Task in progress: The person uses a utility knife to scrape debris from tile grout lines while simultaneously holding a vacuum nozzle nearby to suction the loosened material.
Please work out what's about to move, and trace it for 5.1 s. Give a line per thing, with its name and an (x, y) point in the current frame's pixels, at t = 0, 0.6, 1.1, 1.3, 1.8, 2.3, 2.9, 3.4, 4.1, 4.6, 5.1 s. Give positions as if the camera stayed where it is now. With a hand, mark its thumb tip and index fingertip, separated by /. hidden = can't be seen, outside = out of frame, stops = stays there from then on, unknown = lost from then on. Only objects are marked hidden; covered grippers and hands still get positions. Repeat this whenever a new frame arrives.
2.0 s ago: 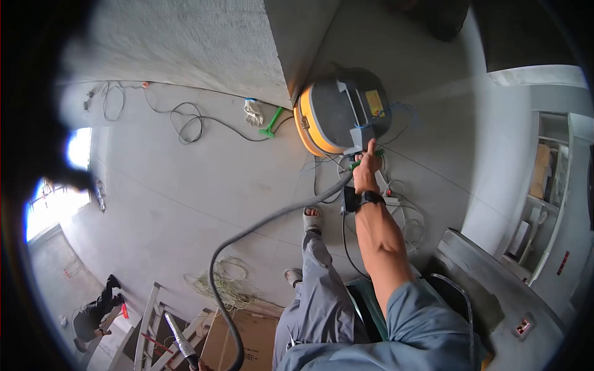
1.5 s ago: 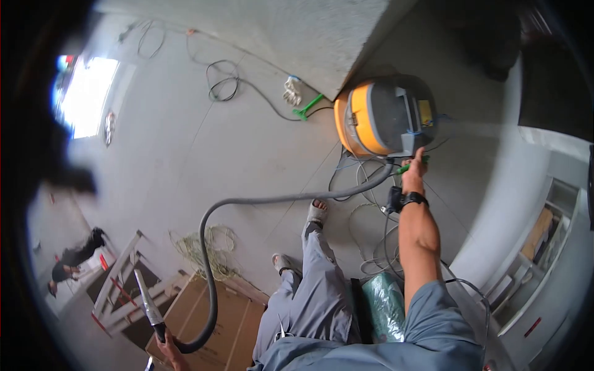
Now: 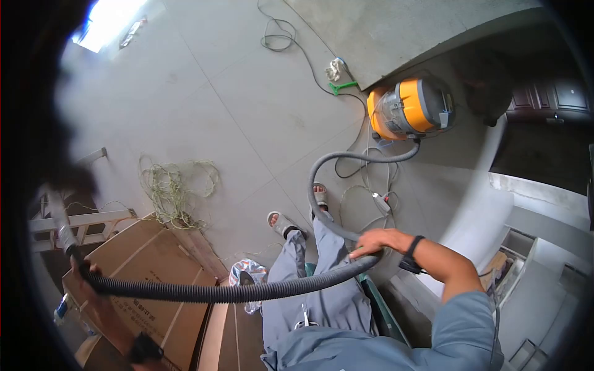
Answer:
green utility knife: hidden hidden (363, 195) (360, 184) (271, 187) (260, 148) (355, 171) (286, 168) (333, 140) (341, 132) (323, 142)
ribbed vacuum hose with taped nozzle: (66, 237) (186, 178) (167, 140) (208, 132) (252, 141) (256, 91) (260, 149) (274, 162) (305, 150) (272, 169) (280, 164)
left hand: (74, 263)/(75, 255) (187, 188)/(188, 196) (170, 151)/(165, 155) (214, 146)/(203, 142) (257, 149)/(250, 146) (242, 110)/(256, 117) (250, 163)/(253, 151) (264, 174)/(275, 157) (305, 153)/(295, 145) (272, 177)/(270, 166) (280, 170)/(278, 161)
right hand: (351, 260)/(362, 254) (392, 260)/(403, 262) (359, 202)/(365, 197) (354, 190)/(358, 182) (264, 194)/(273, 174) (257, 151)/(265, 133) (353, 175)/(355, 162) (285, 172)/(285, 160) (330, 144)/(330, 132) (334, 132)/(333, 128) (317, 140)/(316, 137)

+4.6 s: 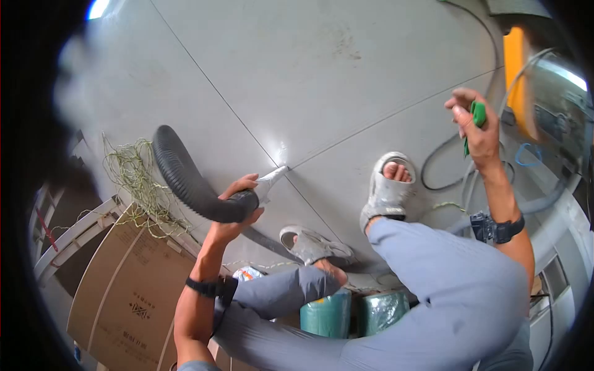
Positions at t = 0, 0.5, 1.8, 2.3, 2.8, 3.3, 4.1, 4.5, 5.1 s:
green utility knife: (476, 117) (424, 140) (343, 176) (309, 184) (327, 179) (296, 166) (324, 151) (336, 160) (329, 174)
ribbed vacuum hose with taped nozzle: (260, 190) (276, 183) (246, 165) (204, 151) (227, 154) (232, 153) (245, 149) (248, 156) (274, 169)
left hand: (260, 212)/(254, 183) (276, 201)/(270, 173) (254, 164)/(243, 142) (210, 143)/(199, 131) (238, 151)/(225, 137) (243, 151)/(230, 134) (255, 147)/(243, 131) (258, 153)/(249, 138) (279, 175)/(272, 154)
right hand: (456, 108)/(454, 93) (401, 130)/(398, 114) (336, 187)/(333, 169) (311, 194)/(297, 183) (345, 177)/(338, 173) (310, 163)/(283, 169) (347, 142)/(323, 147) (360, 157)/(331, 156) (346, 177)/(321, 170)

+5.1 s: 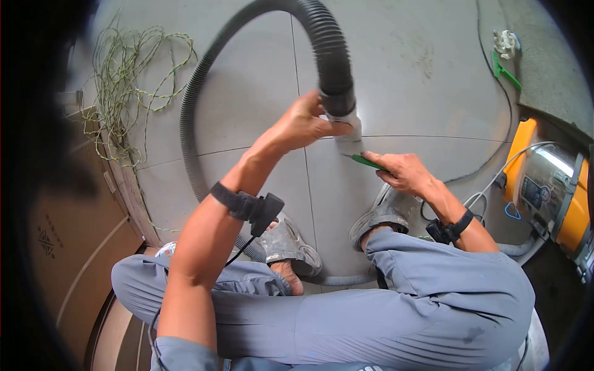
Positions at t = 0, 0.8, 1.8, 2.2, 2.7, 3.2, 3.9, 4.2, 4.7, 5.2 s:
green utility knife: (368, 161) (394, 178) (411, 166) (427, 153) (424, 164) (444, 145) (462, 177) (453, 183) (426, 152) (466, 157)
ribbed vacuum hose with taped nozzle: (343, 121) (380, 118) (439, 123) (397, 79) (399, 81) (398, 81) (447, 139) (453, 132) (452, 126) (447, 123)
left hand: (349, 129)/(349, 105) (390, 136)/(388, 109) (439, 137)/(440, 123) (401, 93)/(398, 74) (406, 96)/(400, 66) (406, 97)/(399, 66) (448, 149)/(446, 128) (452, 144)/(455, 127) (452, 138)/(454, 122) (445, 133)/(447, 122)
right hand: (381, 172)/(363, 153) (403, 194)/(396, 170) (423, 183)/(417, 163) (442, 166)/(427, 149) (433, 179)/(421, 158) (461, 158)/(446, 148) (459, 196)/(468, 175) (452, 201)/(458, 182) (432, 156)/(425, 148) (475, 169)/(466, 155)

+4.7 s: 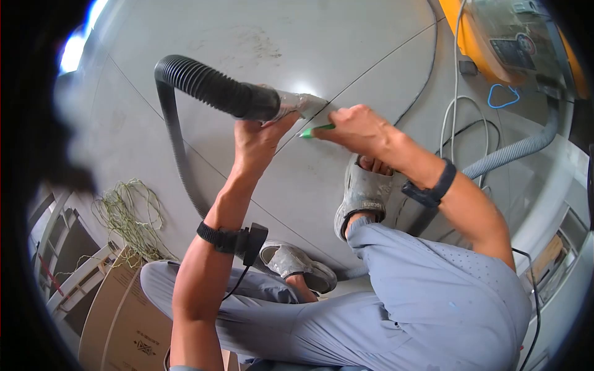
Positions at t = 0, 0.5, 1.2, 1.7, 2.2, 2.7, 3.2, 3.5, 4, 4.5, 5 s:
green utility knife: (318, 131) (373, 92) (389, 139) (443, 47) (411, 52) (443, 31) (459, 22) (478, 35) (443, 30) (462, 39) (444, 27)
ribbed vacuum hose with taped nozzle: (287, 105) (286, 104) (359, 50) (366, 50) (382, 38) (395, 17) (397, 15) (394, 15) (400, 5) (395, 5) (412, 4)
yellow and gray canister vacuum: (513, 39) (513, 39) (513, 39) (513, 39) (513, 39) (513, 39) hidden hidden (533, 18) stops
black power cord: (430, 72) (430, 72) (430, 72) (430, 72) (430, 72) (430, 72) (430, 72) (430, 72) (459, 50) (474, 66) (488, 60)
left hand: (299, 114)/(285, 99) (292, 114)/(287, 102) (367, 57)/(353, 41) (374, 57)/(367, 49) (388, 43)/(379, 36) (404, 22)/(394, 18) (404, 23)/(391, 11) (401, 22)/(394, 16) (409, 13)/(398, 5) (402, 11)/(394, 6) (421, 9)/(411, 3)
right hand: (328, 129)/(315, 128) (396, 95)/(372, 90) (410, 159)/(399, 139) (445, 54)/(443, 39) (406, 69)/(402, 55) (441, 34)/(447, 32) (463, 37)/(468, 21) (482, 51)/(487, 36) (442, 41)/(439, 40) (462, 53)/(467, 43) (444, 35)/(450, 26)

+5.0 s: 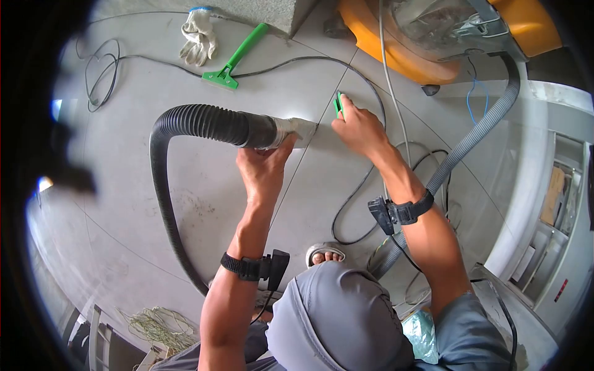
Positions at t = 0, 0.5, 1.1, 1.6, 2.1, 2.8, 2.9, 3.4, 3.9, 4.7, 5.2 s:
green utility knife: (339, 105) (325, 137) (326, 182) (345, 101) (361, 127) (354, 165) (349, 161) (376, 162) (334, 141) (319, 156) (330, 177)
ribbed vacuum hose with taped nozzle: (283, 133) (232, 140) (286, 116) (293, 107) (313, 102) (259, 220) (268, 208) (342, 85) (263, 211) (269, 225) (257, 255)
left hand: (293, 136)/(283, 130) (243, 142)/(227, 131) (297, 119)/(278, 107) (305, 111)/(283, 95) (321, 114)/(309, 100) (271, 229)/(248, 212) (279, 217)/(258, 200) (351, 95)/(339, 84) (273, 218)/(242, 207) (283, 236)/(262, 220) (271, 265)/(249, 254)
right hand: (340, 120)/(347, 95) (329, 152)/(334, 143) (331, 202)/(334, 174) (347, 119)/(350, 100) (361, 144)/(365, 120) (355, 186)/(361, 155) (349, 182)/(354, 152) (374, 183)/(382, 156) (340, 161)/(340, 127) (329, 178)/(325, 144) (337, 201)/(335, 167)

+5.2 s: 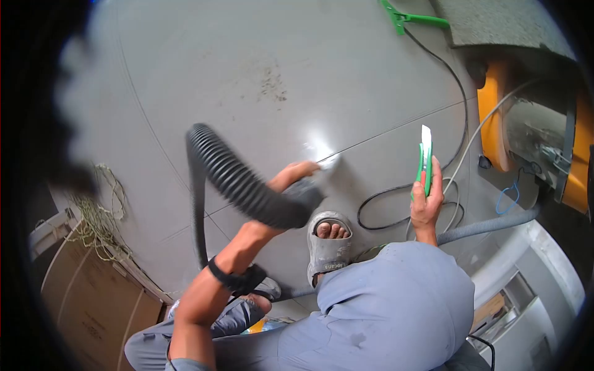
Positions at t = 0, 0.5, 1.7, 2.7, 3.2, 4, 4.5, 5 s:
green utility knife: (425, 161) (310, 170) (245, 194) (229, 194) (244, 183) (224, 193) (123, 206) (160, 249)
ribbed vacuum hose with taped nozzle: (316, 179) (204, 250) (183, 252) (210, 271) (163, 268) (143, 274) (126, 285) (131, 277)
left hand: (319, 200)/(315, 172) (213, 259)/(199, 247) (194, 248)/(172, 254) (220, 271)/(202, 274) (171, 267)/(159, 274) (152, 278)/(137, 273) (133, 288)/(122, 283) (140, 281)/(127, 275)
right hand: (419, 184)/(432, 158) (328, 188)/(315, 152) (266, 202)/(239, 189) (250, 200)/(221, 187) (267, 194)/(241, 176) (246, 201)/(216, 188) (135, 210)/(111, 206) (174, 257)/(153, 248)

